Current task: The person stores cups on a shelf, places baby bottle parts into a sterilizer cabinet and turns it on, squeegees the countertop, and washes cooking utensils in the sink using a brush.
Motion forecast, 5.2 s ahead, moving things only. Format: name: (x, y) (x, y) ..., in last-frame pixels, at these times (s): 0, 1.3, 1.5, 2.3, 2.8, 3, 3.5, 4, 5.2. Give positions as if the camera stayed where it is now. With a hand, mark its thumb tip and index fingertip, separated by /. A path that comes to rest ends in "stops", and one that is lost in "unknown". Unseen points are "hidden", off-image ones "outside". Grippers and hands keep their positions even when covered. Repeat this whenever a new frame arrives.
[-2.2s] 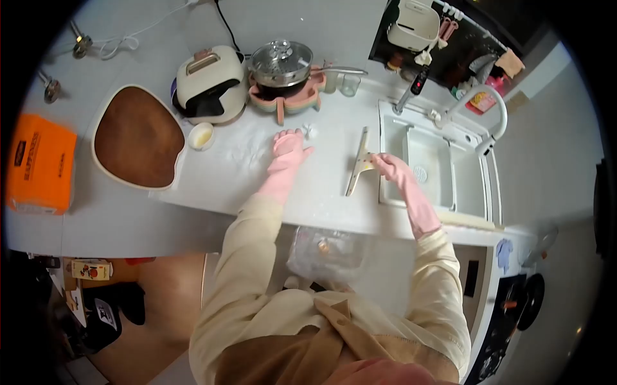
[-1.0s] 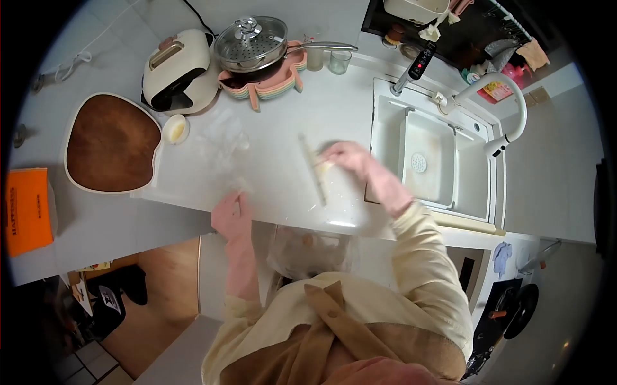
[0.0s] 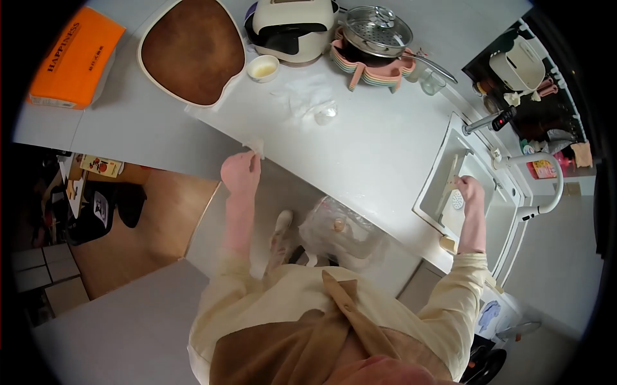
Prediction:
cream squeegee: (449, 187) (375, 163) (355, 165) (274, 130) (351, 159) (378, 171) (367, 135) (396, 139) (434, 141)
white tissue sheet: (302, 100) (283, 92) (247, 91) (246, 92) (256, 103) (246, 103) stops
small white crumpled wad: (327, 115) (327, 115) (327, 115) (327, 115) (327, 115) (327, 115) (338, 120) (270, 111) (281, 127)
left hand: (257, 156)/(254, 155) (267, 99)/(269, 96) (233, 103)/(237, 96) (222, 105)/(225, 98) (233, 123)/(239, 99) (299, 102)/(300, 78) (329, 122)/(330, 117) (266, 121)/(264, 109) (277, 136)/(274, 123)
right hand: (455, 178)/(457, 180) (390, 163)/(389, 170) (373, 156)/(370, 163) (278, 117)/(284, 119) (366, 156)/(365, 157) (395, 169)/(393, 173) (382, 131)/(384, 137) (407, 135)/(408, 143) (445, 137)/(445, 141)

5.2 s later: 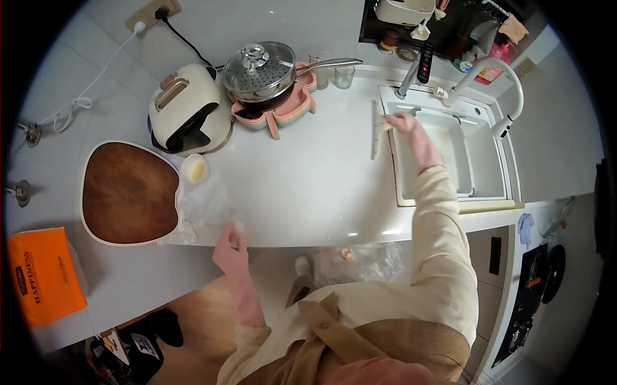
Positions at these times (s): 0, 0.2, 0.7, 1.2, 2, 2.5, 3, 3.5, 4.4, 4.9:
cream squeegee: (378, 128) (406, 140) (321, 231) (411, 166) (329, 170) (385, 116) (410, 151) (320, 187) (281, 190) (281, 190)
small white crumpled wad: (237, 226) (235, 230) (234, 245) (247, 242) (275, 233) (271, 240) (276, 223) (243, 195) (239, 198) (239, 198)
left hand: (240, 233)/(230, 223) (239, 236)/(229, 227) (235, 251)/(225, 242) (250, 249)/(241, 239) (278, 242)/(268, 233) (276, 248)/(264, 238) (280, 230)/(269, 221) (249, 205)/(241, 195) (402, 223)/(405, 204) (434, 196)/(431, 188)
right hand: (384, 118)/(388, 120) (412, 136)/(415, 136) (319, 221)/(321, 217) (417, 158)/(418, 157) (336, 157)/(337, 155) (394, 108)/(396, 110) (422, 148)/(424, 157) (333, 176)/(336, 175) (425, 284)/(427, 278) (486, 340)/(485, 337)

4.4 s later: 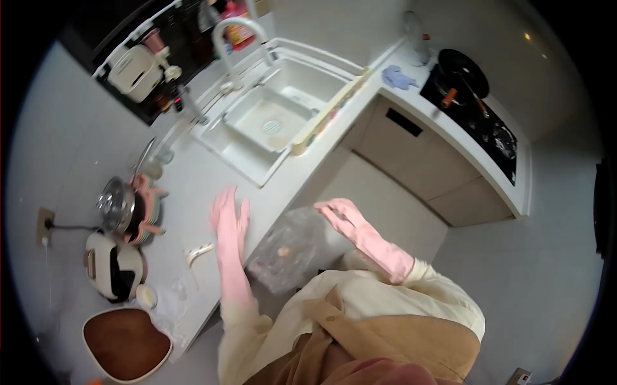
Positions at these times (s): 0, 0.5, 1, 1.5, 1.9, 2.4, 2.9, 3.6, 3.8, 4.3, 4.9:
metal spatula with wooden handle: (472, 93) (472, 93) (472, 93) (472, 93) (472, 93) (472, 93) (472, 93) (472, 93) (470, 89) (478, 81) (481, 95)
left hand: (241, 200)/(232, 188) (282, 151)/(277, 149) (259, 171)/(258, 174) (223, 82)/(218, 88) (220, 90)/(219, 96) (256, 87)/(260, 92) (267, 83)/(269, 82) (281, 70)/(281, 73) (282, 67)/(283, 71) (300, 62)/(297, 65) (305, 65)/(300, 68)
right hand: (325, 211)/(321, 206) (458, 180)/(453, 178) (396, 106)/(391, 107) (361, 61)/(356, 64) (363, 55)/(359, 57) (372, 63)/(367, 64) (459, 86)/(455, 89) (487, 102)/(495, 106) (478, 100)/(485, 103) (486, 95)/(487, 99) (493, 105)/(483, 106)

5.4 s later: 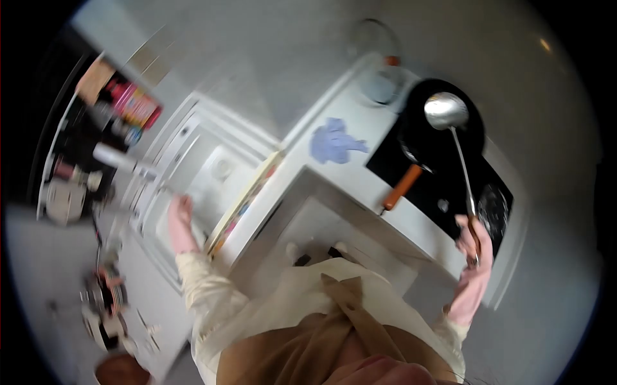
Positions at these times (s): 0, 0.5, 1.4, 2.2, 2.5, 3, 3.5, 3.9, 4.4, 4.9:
metal spatula with wooden handle: (463, 171) (215, 202) (200, 211) (196, 212) (191, 215) (197, 216) (198, 212) (199, 218) stops
dark brown pot brush: (76, 166) (76, 166) (76, 166) (88, 150) (86, 153) (68, 151) (173, 180) (171, 167) (188, 169) (187, 190)
left hand: (173, 193)/(180, 194) (186, 218)/(195, 217) (197, 213)/(201, 218) (192, 216)/(199, 218) (187, 220)/(194, 222) (196, 218)/(197, 222) (200, 218)/(200, 219) (201, 229)/(203, 228) (201, 227)/(203, 227) (203, 223)/(203, 223)
right hand: (477, 219)/(460, 220) (228, 209)/(226, 223) (110, 136)/(116, 133) (76, 141)/(79, 132) (78, 144)/(81, 140) (82, 119)/(87, 111) (178, 170)/(181, 169) (180, 159)/(183, 158) (193, 170)/(196, 167) (194, 193)/(194, 189)

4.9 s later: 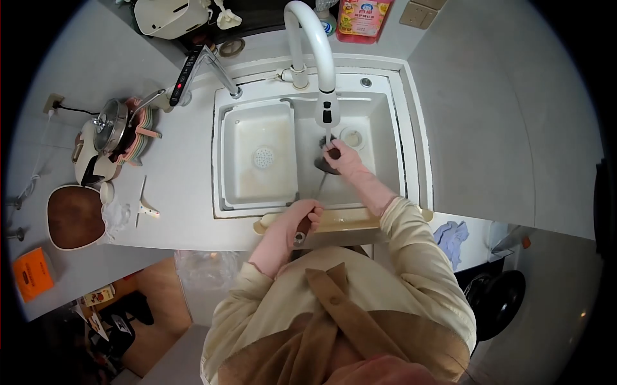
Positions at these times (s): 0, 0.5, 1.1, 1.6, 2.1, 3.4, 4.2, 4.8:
dark brown pot brush: (330, 151) (334, 158) (330, 165) (358, 140) (342, 157) (346, 164) (339, 163) (360, 153)
left hand: (319, 204)/(320, 207) (322, 205)/(324, 208) (325, 206)/(325, 208) (320, 211)/(325, 213) (317, 210)/(314, 210) (320, 213)/(317, 213) (316, 214)/(314, 211) (308, 215)/(306, 212)
right hand: (326, 154)/(329, 150) (333, 159)/(336, 155) (328, 165)/(332, 162) (356, 136)/(360, 137) (355, 156)/(355, 151) (357, 166)/(355, 173) (342, 163)/(345, 175) (364, 155)/(364, 158)

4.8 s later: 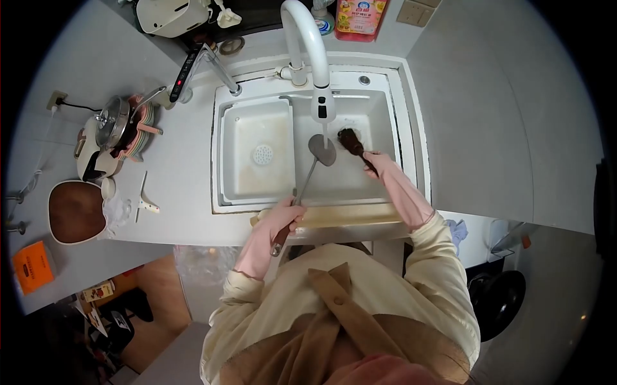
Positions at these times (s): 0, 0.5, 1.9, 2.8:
dark brown pot brush: (358, 150) (345, 148) (328, 165) (346, 150)
right hand: (361, 152)/(362, 155) (365, 170)/(357, 157) (345, 176)/(344, 166) (355, 165)/(358, 159)

